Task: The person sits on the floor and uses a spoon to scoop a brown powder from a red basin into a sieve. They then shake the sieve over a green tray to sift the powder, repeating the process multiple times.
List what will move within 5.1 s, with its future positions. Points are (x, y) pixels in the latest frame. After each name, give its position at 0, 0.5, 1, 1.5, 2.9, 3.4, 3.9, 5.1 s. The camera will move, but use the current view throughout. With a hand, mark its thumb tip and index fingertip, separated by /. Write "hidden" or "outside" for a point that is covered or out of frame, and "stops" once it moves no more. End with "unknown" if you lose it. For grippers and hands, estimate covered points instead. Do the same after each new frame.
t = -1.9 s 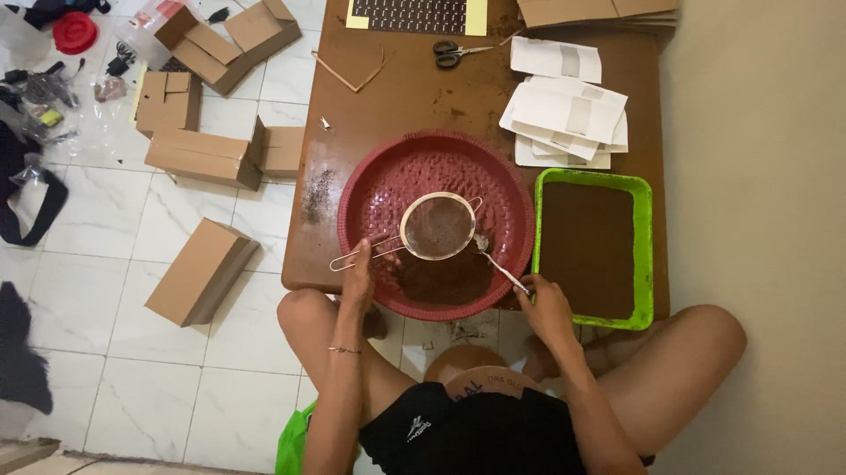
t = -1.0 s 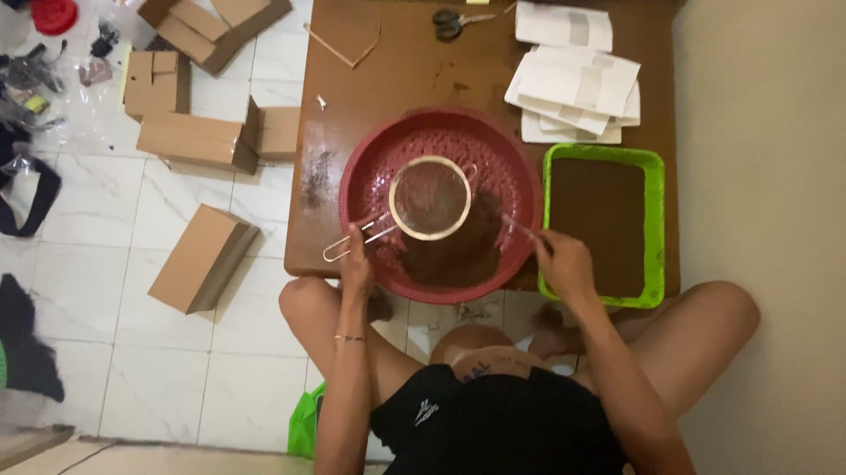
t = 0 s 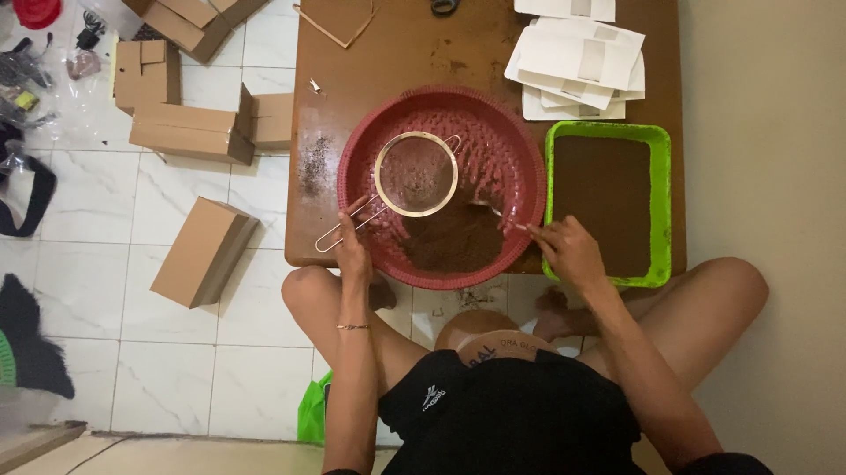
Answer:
round metal mesh sieve with wire handle: (414, 175) (418, 179) (423, 183) (425, 182) (443, 173) (404, 183) (413, 184) (406, 174)
metal spoon: (508, 219) (519, 204) (514, 248) (514, 245) (574, 235) (574, 235) (574, 235) (511, 235)
left hand: (334, 214)/(360, 197) (335, 212)/(364, 199) (343, 211)/(371, 199) (344, 209)/(372, 196) (369, 184)/(396, 201) (331, 210)/(338, 210) (338, 204)/(362, 202) (326, 205)/(353, 191)
right hand: (537, 237)/(531, 230) (541, 220)/(540, 217) (534, 264)/(529, 261) (535, 260)/(528, 258) unknown

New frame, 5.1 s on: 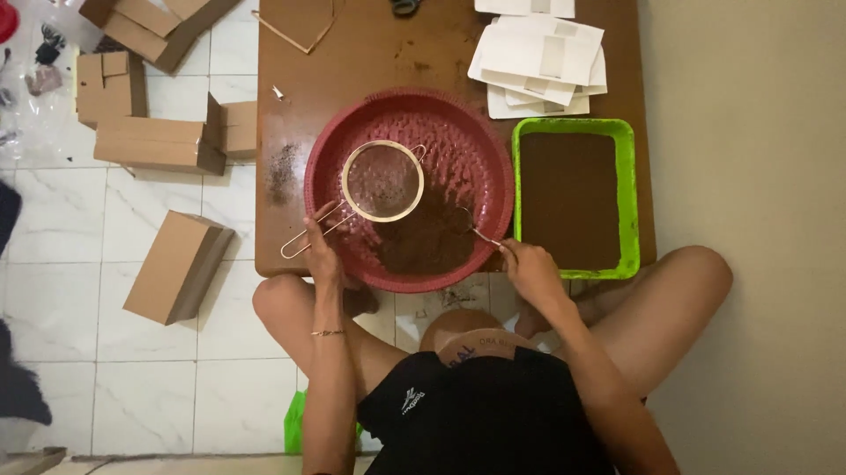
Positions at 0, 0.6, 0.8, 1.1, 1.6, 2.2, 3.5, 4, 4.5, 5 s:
round metal mesh sieve with wire handle: (381, 182) (395, 190) (413, 196) (414, 198) (397, 191) (368, 185) (362, 183) (373, 188) stops
metal spoon: (488, 239) (486, 222) (460, 213) (441, 210) (484, 179) (442, 199) (434, 181) (445, 211) (456, 178) (468, 174)
left hand: (300, 216)/(328, 201) (319, 212)/(351, 204) (331, 210)/(369, 221) (331, 211)/(366, 228) (313, 211)/(352, 223) (289, 225)/(318, 208) (280, 227)/(312, 208) (286, 225)/(318, 207) stops
right hand: (503, 250)/(501, 249) (507, 241)/(496, 240) (475, 232)/(471, 226) (466, 234)/(455, 220) (499, 212)/(494, 200) (467, 216)/(457, 209) (454, 198)/(441, 189) (475, 218)/(459, 212) (469, 192)/(461, 185) (490, 193)/(480, 182)

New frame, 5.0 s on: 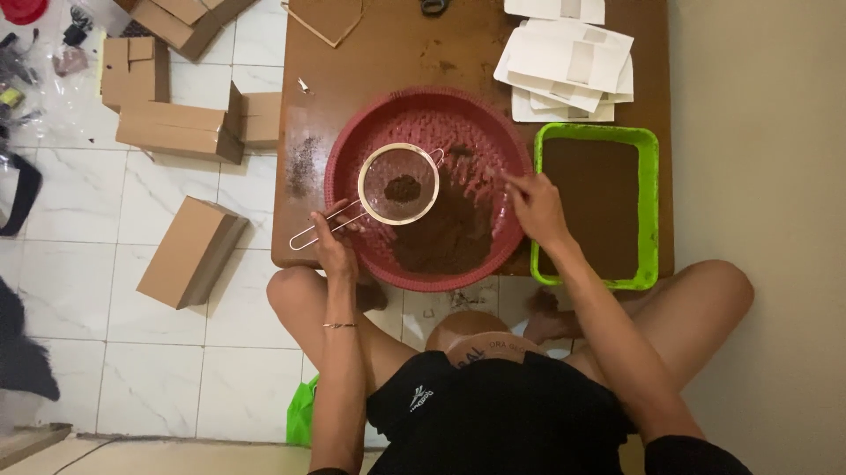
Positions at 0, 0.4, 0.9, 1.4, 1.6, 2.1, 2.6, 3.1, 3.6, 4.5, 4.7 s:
metal spoon: (489, 172) (474, 196) (484, 156) (472, 206) (483, 176) (483, 214) (497, 178) (495, 219) (505, 189) (506, 230) (511, 211)
right hand: (511, 192)/(502, 180) (501, 213)/(487, 201) (502, 179)/(494, 169) (499, 219)/(484, 208) (507, 196)/(499, 187) (510, 229)/(496, 219) (517, 202)/(507, 191) (521, 237)/(510, 227) (529, 210)/(517, 201) (542, 250)/(526, 240) (545, 232)/(532, 223)

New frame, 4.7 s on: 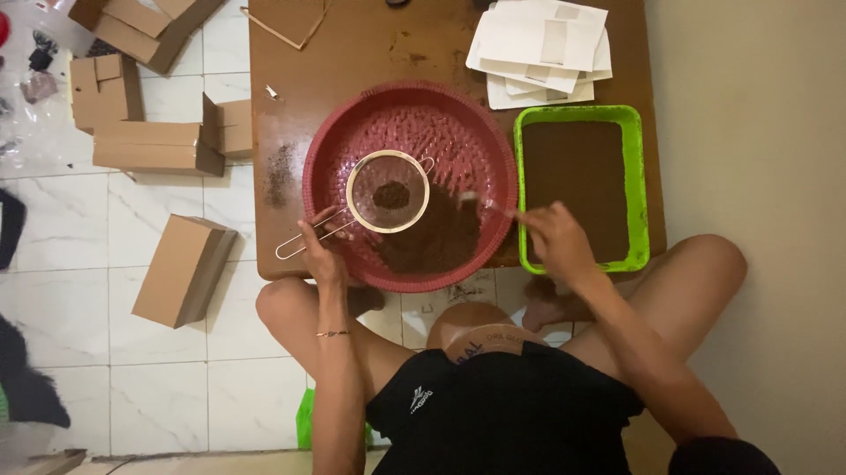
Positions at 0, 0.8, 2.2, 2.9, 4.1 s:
metal spoon: (494, 207) (498, 194) (456, 203) (459, 201) (457, 165)
right hand: (531, 225)/(517, 217) (522, 217)/(513, 209) (492, 212)/(475, 206) (496, 213)/(481, 203) (475, 182)/(462, 170)

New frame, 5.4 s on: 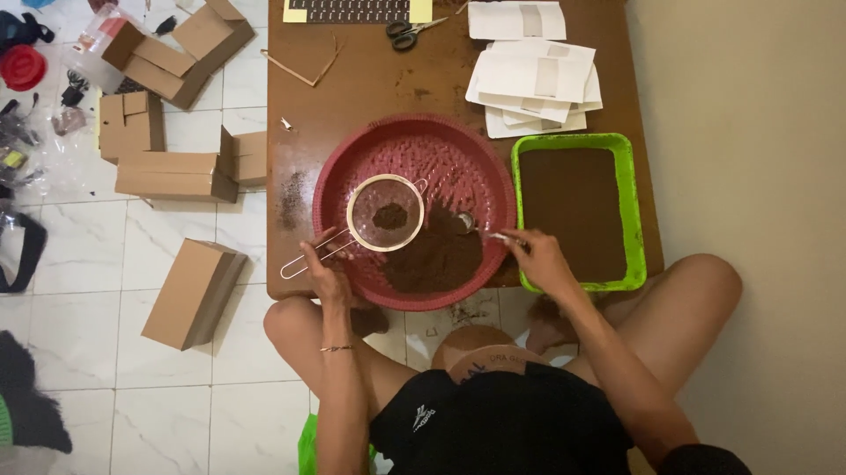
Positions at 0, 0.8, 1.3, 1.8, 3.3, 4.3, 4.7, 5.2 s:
round metal mesh sieve with wire handle: (383, 214) (396, 217) (412, 227) (429, 227) (505, 196) (541, 178) (548, 167) (542, 153)
metal spoon: (489, 234) (488, 259) stops
left hand: (298, 244)/(330, 227) (318, 250)/(351, 256) (343, 270)/(369, 271) (358, 269)/(381, 252) (423, 228)/(447, 236) (461, 169)/(477, 179) (469, 143)/(489, 151) (460, 139)/(480, 147)
right hand: (509, 246)/(500, 235) (581, 269)/(587, 253) (616, 196)/(622, 202) (637, 193)/(630, 207) (620, 206)/(628, 225) (607, 215)/(610, 230) stops

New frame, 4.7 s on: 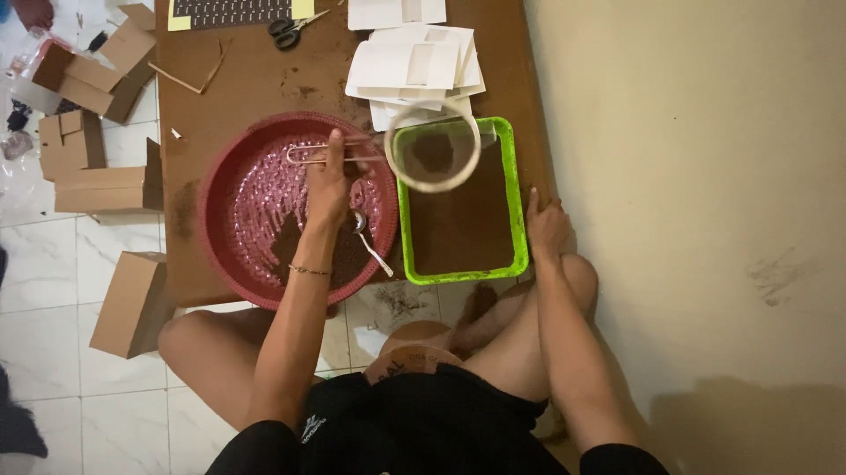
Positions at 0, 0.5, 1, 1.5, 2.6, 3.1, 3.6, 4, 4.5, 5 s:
round metal mesh sieve with wire handle: (430, 146) (422, 132) (420, 147) (419, 171) (421, 197) (428, 215) (432, 209) (444, 210) (454, 202) (465, 210)
left hand: (333, 130)/(366, 135) (325, 126)/(357, 132) (317, 128)/(354, 135) (318, 143)/(354, 151) (326, 181)/(360, 195) (330, 186)/(367, 200) (331, 184)/(368, 203) (344, 177)/(376, 206) (355, 179)/(388, 187) (369, 180)/(402, 189)
right hand: (536, 187)/(547, 206) (535, 189)/(547, 206) (536, 189)/(548, 205) (536, 187)/(550, 203) (549, 194)/(552, 188) (496, 215)/(491, 198) (494, 219)/(491, 201) (502, 220)/(499, 202) (515, 221)/(510, 206) (525, 224)/(517, 209)

